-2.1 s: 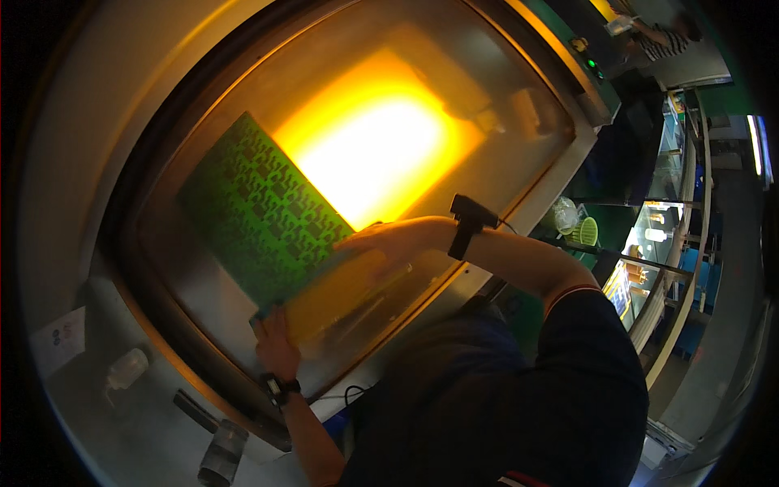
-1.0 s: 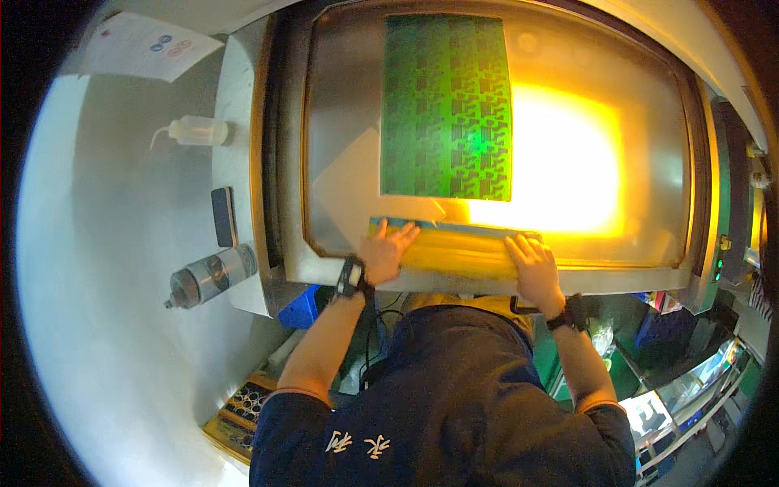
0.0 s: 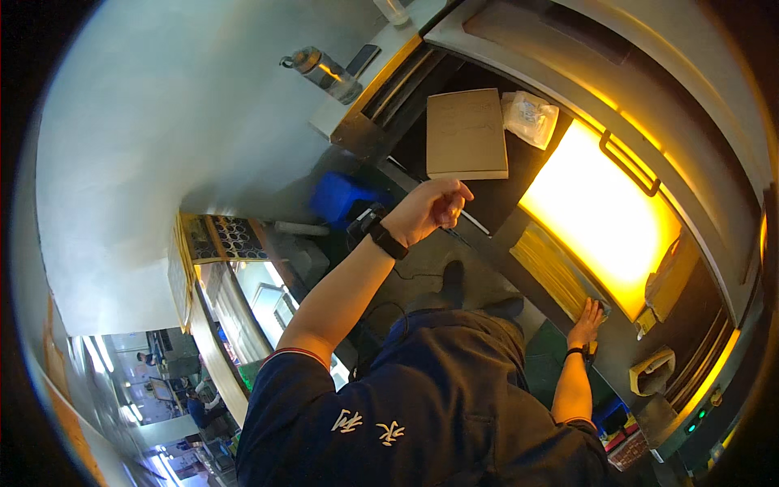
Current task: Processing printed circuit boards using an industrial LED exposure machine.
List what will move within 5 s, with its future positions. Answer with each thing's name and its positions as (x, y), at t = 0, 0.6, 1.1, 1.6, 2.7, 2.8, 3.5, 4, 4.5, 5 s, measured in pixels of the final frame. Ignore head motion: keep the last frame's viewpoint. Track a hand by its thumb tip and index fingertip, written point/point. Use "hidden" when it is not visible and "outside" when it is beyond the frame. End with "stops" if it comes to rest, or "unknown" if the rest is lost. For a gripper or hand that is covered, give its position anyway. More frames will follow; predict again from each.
dark circuit board: (584, 34) (584, 34) (584, 34) (584, 34) (522, 117) (516, 113) (520, 122) (482, 312) (305, 413) (293, 413)
exposure frame lid with black handle: (633, 91) (633, 91) (518, 165) (554, 77) (585, 20) stops
left hand: (459, 187)/(469, 203) (337, 171)/(343, 186) (323, 189)/(326, 187) (384, 172)/(387, 169) (484, 163)/(495, 144) (479, 159)/(490, 140) (456, 154)/(476, 137) (441, 179)/(466, 164) (435, 332)/(452, 348) (418, 316)/(435, 326)
right hand: (585, 323)/(591, 298) (565, 281)/(585, 265) (549, 331)/(572, 337) (631, 356)/(655, 358) (549, 227)/(580, 216) (547, 224)/(580, 215) (544, 217)/(558, 237) (443, 347)/(435, 346) (312, 372)/(317, 362) (310, 371)/(308, 356)

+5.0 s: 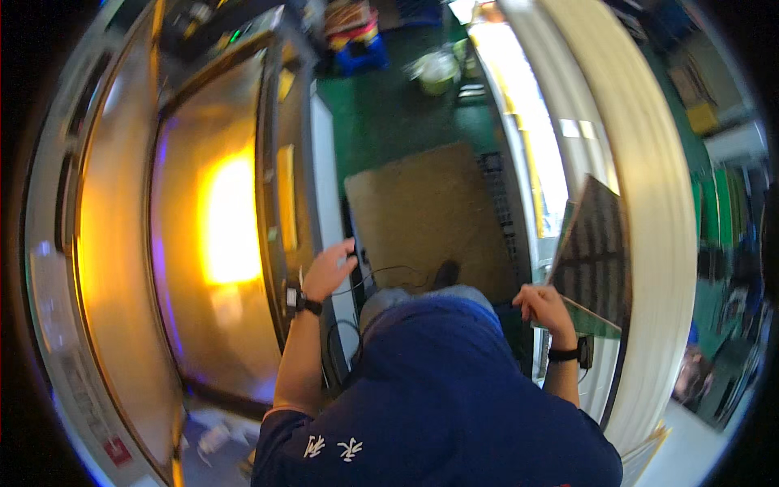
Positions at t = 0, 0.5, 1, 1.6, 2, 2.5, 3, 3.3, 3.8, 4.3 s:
left hand: (353, 261)/(351, 241) (280, 336)/(281, 327) (293, 363)/(300, 363) (378, 385)/(379, 384) (396, 392)/(395, 394) (450, 404)/(449, 411) (374, 470)/(372, 463) (325, 447)/(318, 443) (304, 440)/(297, 431) (313, 440)/(300, 430)
right hand: (522, 285)/(515, 303) (378, 200)/(384, 203) (457, 253)/(464, 238) (443, 162)/(443, 174) (424, 176)/(434, 186) (430, 212)/(443, 209) (282, 74)/(297, 77) (182, 170)/(206, 158) (326, 388)/(318, 388) (304, 377)/(303, 380)

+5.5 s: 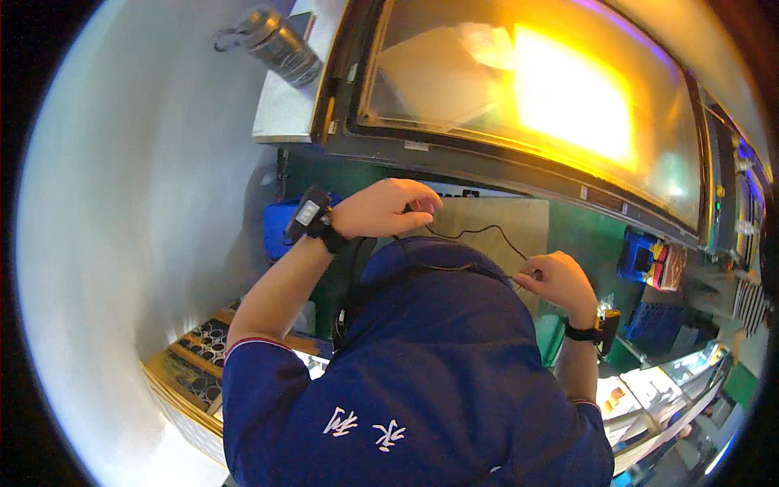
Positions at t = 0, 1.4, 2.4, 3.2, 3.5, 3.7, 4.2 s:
left hand: (429, 216)/(438, 204) (499, 233)/(505, 226) (548, 234)/(547, 251) (484, 214)/(486, 223) (460, 192)/(463, 201) (445, 193)/(450, 202) (454, 195)/(459, 205)
right hand: (519, 279)/(530, 278) (533, 422)/(534, 419) (545, 299)/(558, 292) (579, 469)/(567, 474) (600, 332)/(588, 342) (501, 207)/(488, 217) (474, 235)/(469, 245)

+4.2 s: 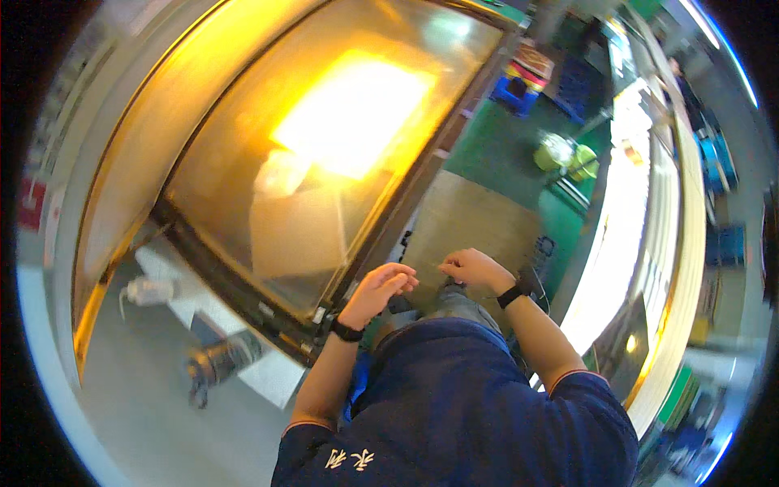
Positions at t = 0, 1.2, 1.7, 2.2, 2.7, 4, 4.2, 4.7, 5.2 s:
exposure frame lid with black handle: (177, 91) (300, 1) (353, 56) (372, 110) (375, 121) (362, 108) (348, 118) stops
left hand: (404, 276)/(413, 274) outside (469, 56)/(458, 43) (473, 167)/(461, 173) (480, 169)/(464, 166) (468, 187)/(436, 183) (443, 200)/(426, 203) (421, 151)/(405, 149) (484, 115)/(468, 84)
right hand: (443, 267)/(450, 272) (562, 190)/(555, 197) (566, 108)/(562, 115) (533, 32)/(530, 33) (489, 11)/(491, 5) (490, 33)/(493, 22) (489, 76)/(482, 60) (467, 108)/(466, 104) (438, 182)/(435, 181)

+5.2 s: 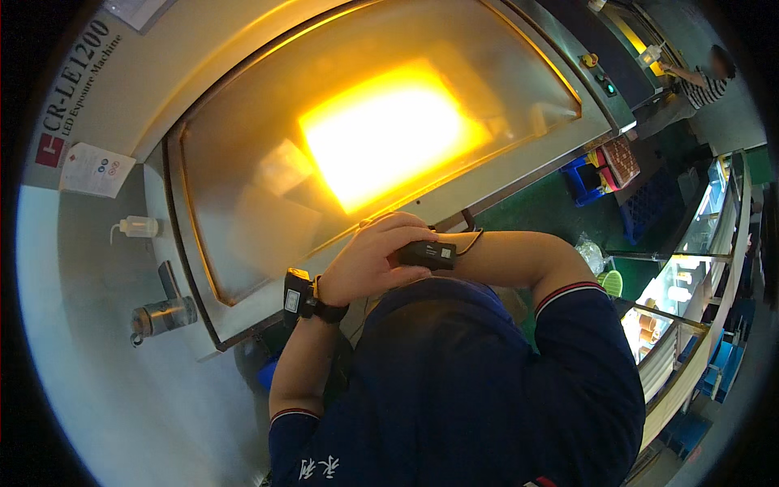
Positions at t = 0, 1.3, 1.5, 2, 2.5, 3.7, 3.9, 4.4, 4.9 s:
green circuit board with dark trace pattern: hidden (267, 106) (267, 106) (267, 106) (267, 106) (343, 195) (340, 195) (423, 279) (470, 459)
exposure frame lid with handle on the right: hidden (383, 79) (383, 79) (355, 145) (293, 191) (323, 70) (283, 73) (225, 123) (225, 123)
left hand: (423, 281)/(435, 230) (387, 276)/(374, 260) (356, 319)/(346, 309) (308, 375)/(307, 366) (230, 325)/(222, 301) (97, 347)/(102, 284) (113, 336)/(110, 274) (297, 292)/(308, 279) (367, 354)/(382, 343)
right hand: (371, 289)/(377, 281) (417, 227)/(411, 222) (390, 202)/(377, 183) (421, 258)/(433, 246) (421, 255)/(452, 235) (390, 193)/(418, 171) (390, 212)/(412, 207) (448, 357)/(442, 354) (409, 461)/(410, 453)

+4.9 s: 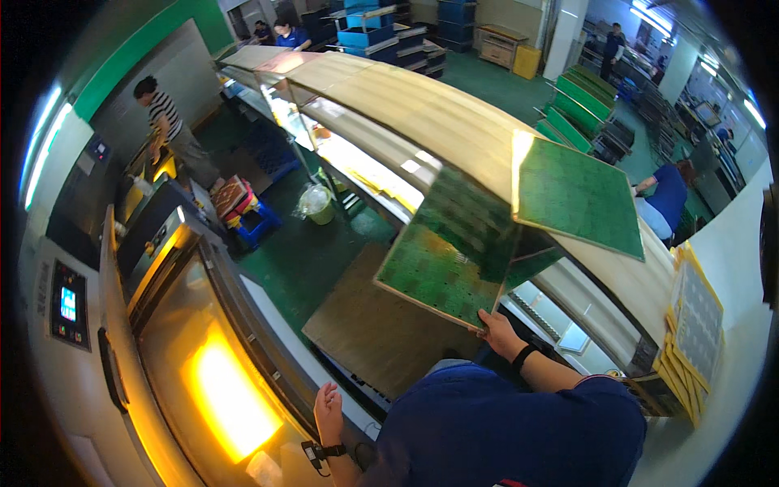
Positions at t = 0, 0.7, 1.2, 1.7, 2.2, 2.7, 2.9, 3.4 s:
green circuit board with dark trace pattern: (450, 250) (487, 259) (487, 259) hidden hidden hidden hidden hidden
green circuit board with light spots: (578, 195) (572, 195) (523, 206) (238, 395) (252, 460) (250, 452) (246, 454) (236, 458)
exposure frame lid with handle on the right: (122, 359) (122, 359) (122, 359) (122, 359) (122, 359) (145, 443) (165, 433) (252, 421)
left hand: (338, 394)/(330, 382) (407, 376)/(397, 363) (377, 416)/(363, 410) (339, 467)/(325, 465) (298, 433)/(284, 444) (278, 430)/(269, 442) (295, 430)/(293, 439) (355, 454)/(361, 448)
right hand: (481, 310)/(473, 313) (527, 235)/(506, 238) (469, 215)/(459, 220) (300, 386)/(298, 391) (263, 402)/(249, 394) (125, 342)/(106, 334) (152, 339)/(141, 333) (295, 319)/(288, 316)

